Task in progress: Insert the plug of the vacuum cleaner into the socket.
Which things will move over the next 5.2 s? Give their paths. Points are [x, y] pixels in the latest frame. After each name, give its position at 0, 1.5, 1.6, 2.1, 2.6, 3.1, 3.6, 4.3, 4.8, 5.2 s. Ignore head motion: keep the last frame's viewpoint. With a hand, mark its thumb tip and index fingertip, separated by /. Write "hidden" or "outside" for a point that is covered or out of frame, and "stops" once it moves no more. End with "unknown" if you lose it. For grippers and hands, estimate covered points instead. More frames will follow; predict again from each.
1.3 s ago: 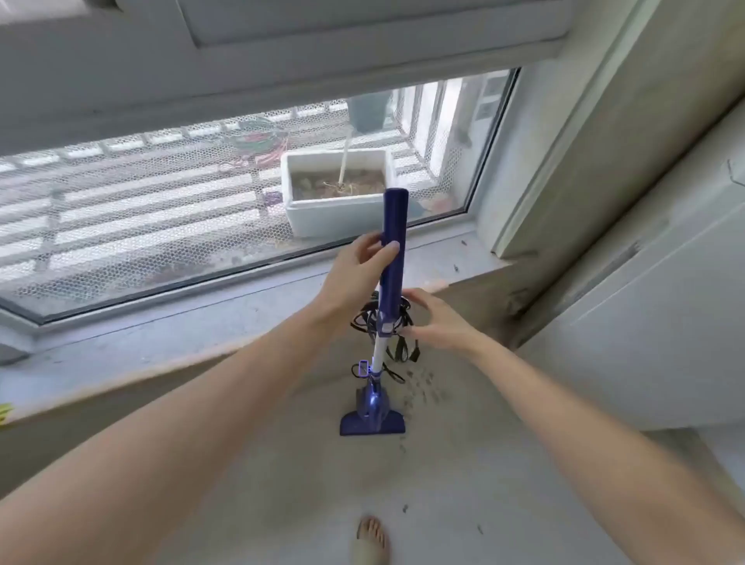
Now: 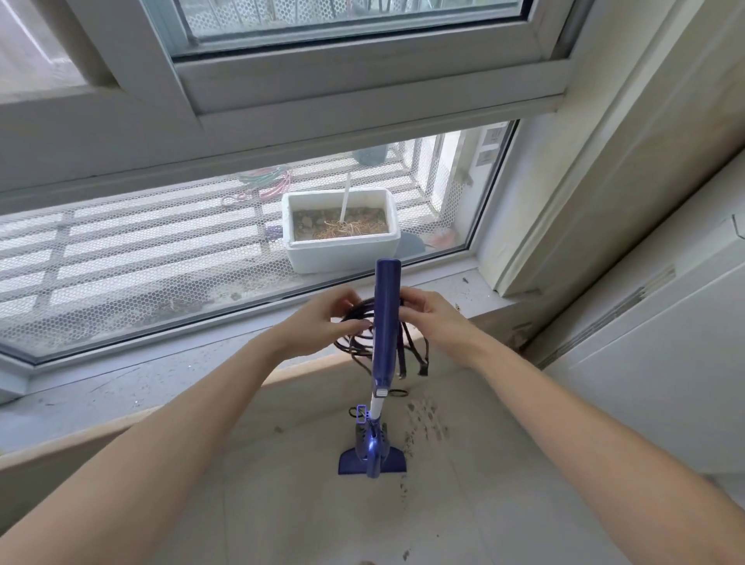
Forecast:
blue stick vacuum cleaner: [377, 402] [398, 388] stops
black power cord with plug: [370, 330] outside outside outside outside outside [204, 550] [207, 544] stops
left hand: [369, 324]/[361, 318] outside outside outside outside outside [190, 511]/[196, 498] [183, 497]/[194, 502] [174, 507]/[183, 508] [169, 504]/[177, 507]
right hand: [388, 308]/[375, 303] outside outside outside [88, 555]/[78, 559] [196, 499]/[195, 504] [183, 464]/[180, 474] [182, 453]/[181, 464] [182, 447]/[184, 452] [187, 449]/[186, 451]

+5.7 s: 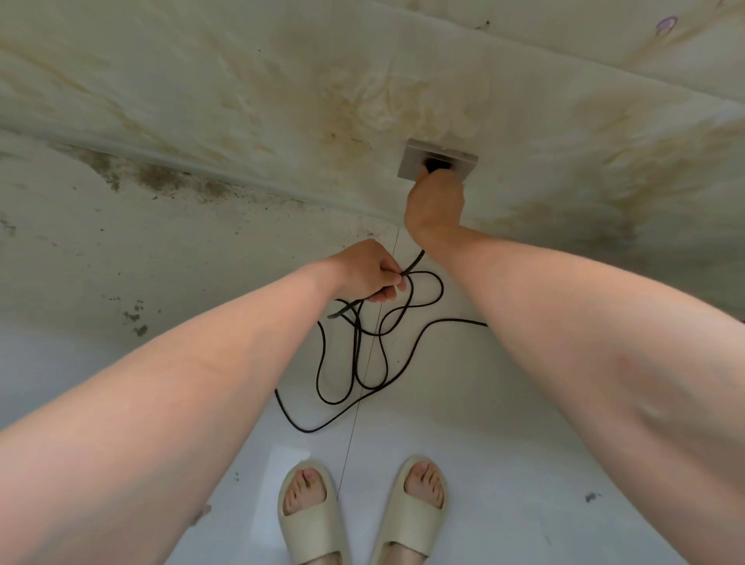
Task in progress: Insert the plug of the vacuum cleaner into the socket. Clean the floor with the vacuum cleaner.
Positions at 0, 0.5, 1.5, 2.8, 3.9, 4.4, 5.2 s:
black power cord with plug: [363, 340] [331, 349] stops
left hand: [395, 274]/[401, 289] [358, 253]/[350, 271] unknown
right hand: [431, 181]/[430, 184] [448, 256]/[447, 269] unknown

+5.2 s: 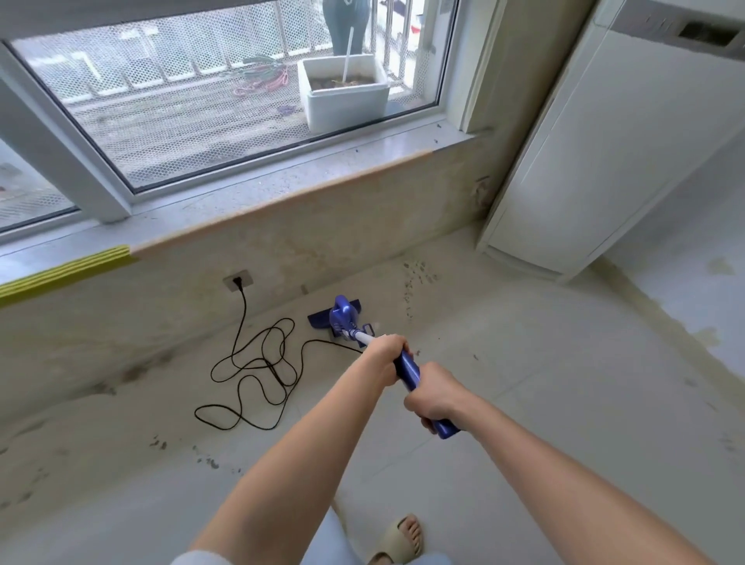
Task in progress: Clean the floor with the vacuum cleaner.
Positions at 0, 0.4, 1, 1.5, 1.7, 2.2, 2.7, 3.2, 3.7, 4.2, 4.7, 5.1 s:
blue stick vacuum cleaner: [364, 339] [336, 366] [302, 329] [286, 314] [281, 308] [278, 300] [338, 342] [365, 332] [357, 268] [360, 263] [374, 267] [362, 266]
left hand: [405, 353]/[402, 347] [375, 380]/[376, 377] [333, 346]/[332, 341] [320, 326]/[314, 321] [319, 317]/[311, 313] [320, 302]/[308, 305] [382, 350]/[376, 348] [397, 346]/[390, 347] [405, 265]/[399, 272] [399, 267]/[392, 267] [411, 275]/[408, 272] [384, 278]/[384, 274]
right hand: [419, 400]/[414, 388] [389, 440]/[386, 423] [334, 397]/[332, 385] [319, 368]/[316, 357] [317, 358]/[315, 350] [291, 352]/[296, 345] [379, 404]/[377, 394] [383, 403]/[380, 392] [411, 302]/[408, 297] [393, 299]/[400, 293] [420, 306]/[418, 300] [394, 309]/[392, 302]

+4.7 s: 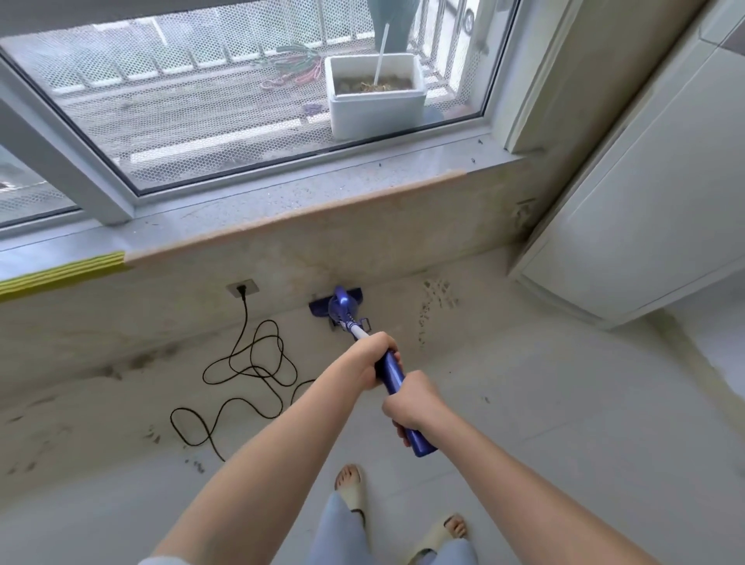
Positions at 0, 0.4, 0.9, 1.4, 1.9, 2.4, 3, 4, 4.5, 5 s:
blue stick vacuum cleaner: [359, 333] [342, 333] [278, 335] [252, 327] [331, 355] [443, 372] [436, 294] [431, 277] [497, 328] [533, 315]
left hand: [398, 353]/[394, 351] [365, 353]/[367, 348] [299, 359]/[298, 355] [282, 350]/[275, 347] [391, 353]/[384, 350] [488, 397]/[483, 393] [475, 310]/[474, 305] [486, 292]/[487, 289] [535, 344]/[517, 332] [561, 329]/[560, 327]
right hand: [397, 407]/[398, 395] [361, 411]/[363, 396] [275, 418]/[279, 405] [252, 408]/[255, 397] [396, 406]/[392, 397] [482, 458]/[476, 440] [482, 349]/[484, 347] [494, 341]/[488, 329] [562, 410]/[555, 395] [582, 387]/[571, 369]

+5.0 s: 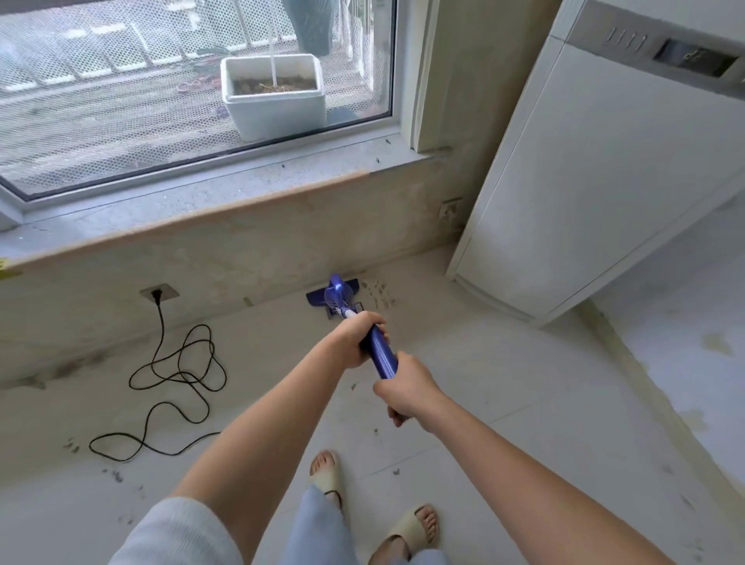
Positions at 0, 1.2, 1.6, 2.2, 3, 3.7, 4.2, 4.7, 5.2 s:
blue stick vacuum cleaner: [350, 313] [324, 255] [340, 267] [405, 262] [414, 256] [429, 258] [425, 258] [412, 246] [437, 254]
left hand: [388, 326]/[381, 325] [373, 269]/[367, 267] [382, 283]/[374, 277] [444, 277]/[443, 271] [441, 272]/[427, 267] [457, 281]/[458, 277] [454, 277]/[454, 274] [438, 268]/[435, 262] [469, 275]/[468, 269]
right hand: [382, 386]/[382, 367] [346, 310]/[351, 307] [371, 323]/[371, 319] [436, 316]/[434, 312] [447, 311]/[445, 307] [465, 318]/[462, 317] [460, 315]/[458, 313] [444, 305]/[444, 293] [482, 310]/[479, 306]

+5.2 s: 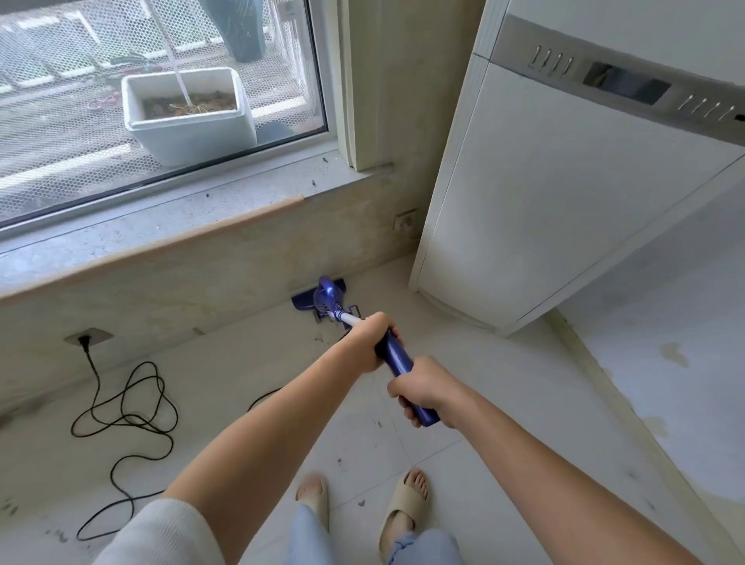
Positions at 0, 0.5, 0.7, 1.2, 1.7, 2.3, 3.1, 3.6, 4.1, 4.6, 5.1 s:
blue stick vacuum cleaner: [350, 319] [426, 324] [436, 321] [437, 296] [457, 314] [430, 298] [432, 309] [456, 284] [510, 266] [515, 284] [486, 274]
left hand: [392, 335]/[390, 330] [471, 345]/[470, 339] [480, 338]/[478, 333] [477, 312]/[478, 307] [501, 322]/[505, 317] [468, 313]/[472, 312] [473, 336]/[472, 329] [491, 308]/[492, 301] [533, 286]/[540, 283] [543, 300]/[544, 294] [506, 293]/[508, 289]
right hand: [396, 392]/[395, 383] [479, 403]/[472, 387] [491, 397]/[484, 380] [490, 362]/[484, 351] [528, 376]/[522, 367] [488, 363]/[483, 355] [470, 384]/[470, 370] [498, 351]/[495, 338] [560, 329]/[552, 320] [572, 348]/[559, 332] [527, 342]/[519, 331]

